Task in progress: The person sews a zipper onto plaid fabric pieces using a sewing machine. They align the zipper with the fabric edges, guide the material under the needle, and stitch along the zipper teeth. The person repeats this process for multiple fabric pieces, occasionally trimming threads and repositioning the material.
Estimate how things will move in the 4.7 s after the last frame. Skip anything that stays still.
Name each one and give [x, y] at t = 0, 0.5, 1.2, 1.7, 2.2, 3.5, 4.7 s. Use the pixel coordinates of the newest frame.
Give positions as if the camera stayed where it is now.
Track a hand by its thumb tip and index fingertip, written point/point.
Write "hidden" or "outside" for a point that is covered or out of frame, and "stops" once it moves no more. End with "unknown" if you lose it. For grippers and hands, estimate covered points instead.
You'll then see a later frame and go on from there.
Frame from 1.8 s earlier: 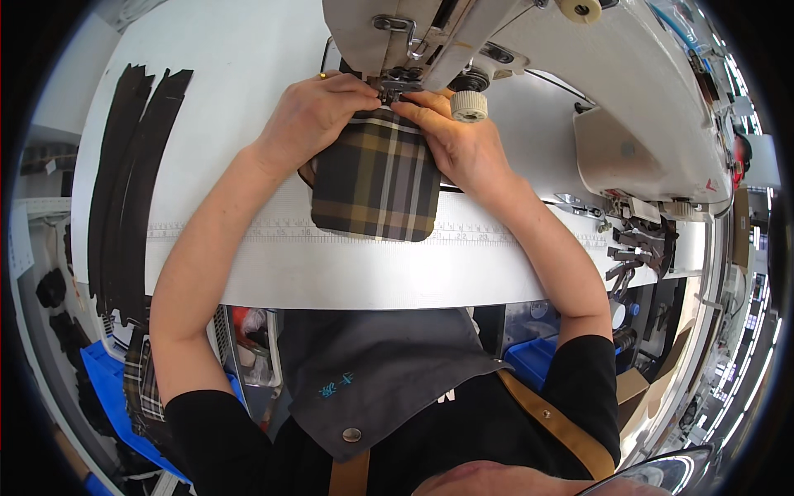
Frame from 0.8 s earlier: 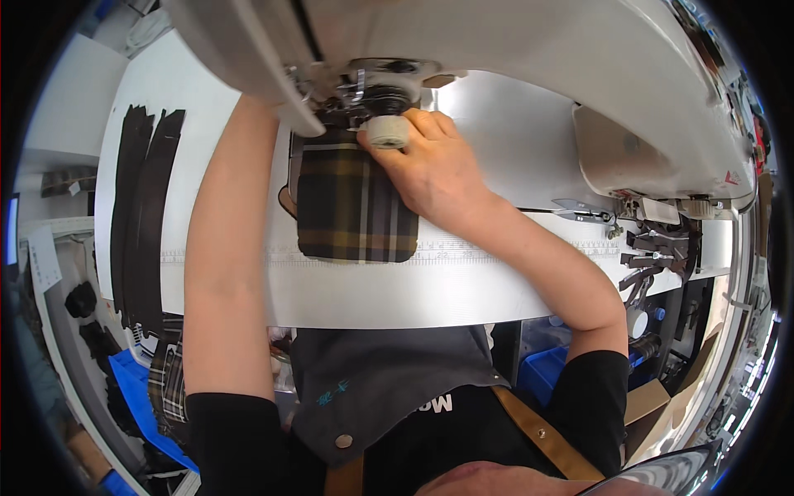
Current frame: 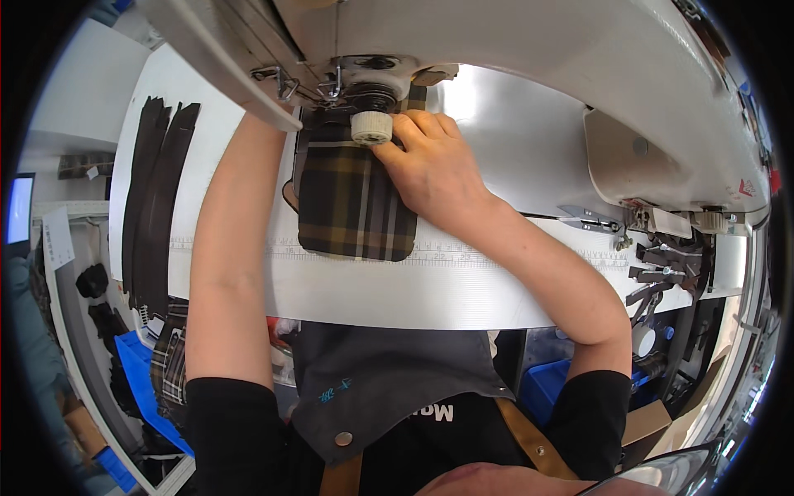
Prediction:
plaid fabric panel with zipper: [356, 177] [363, 176] [375, 175] [373, 173] [373, 173] [370, 178] hidden
left hand: [316, 36]/[319, 30] [316, 47]/[321, 38] [348, 139]/[361, 124] [343, 139]/[358, 124] [344, 139]/[358, 126] [360, 157]/[359, 131] unknown

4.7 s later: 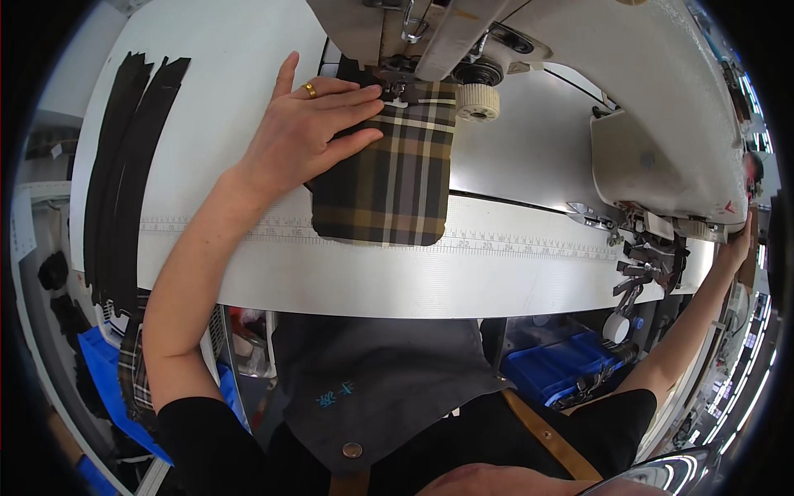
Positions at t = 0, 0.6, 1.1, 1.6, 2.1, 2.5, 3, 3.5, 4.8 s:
plaid fabric panel with zipper: hidden [387, 154] [383, 157] [388, 156] [385, 159] [386, 157] [386, 158] [388, 155] [276, 232]
right hand: [748, 212]/[743, 203] [733, 234]/[733, 221] [747, 238]/[739, 222] [749, 223]/[741, 216] [749, 214]/[744, 207] [752, 197]/[746, 194] [733, 240]/[731, 222] [745, 238]/[735, 216] [479, 226]/[485, 183]

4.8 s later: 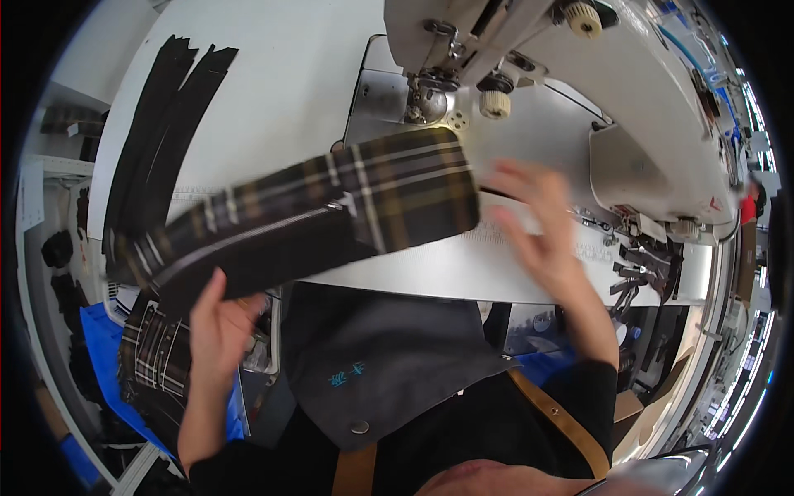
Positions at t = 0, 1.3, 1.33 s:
plaid fabric panel with zipper: [304, 217] [401, 222] [398, 227]
left hand: [214, 276]/[238, 256] [354, 339]/[367, 295] [349, 338]/[367, 300]
right hand: [490, 218]/[496, 179] [449, 319]/[423, 302] [438, 323]/[410, 296]

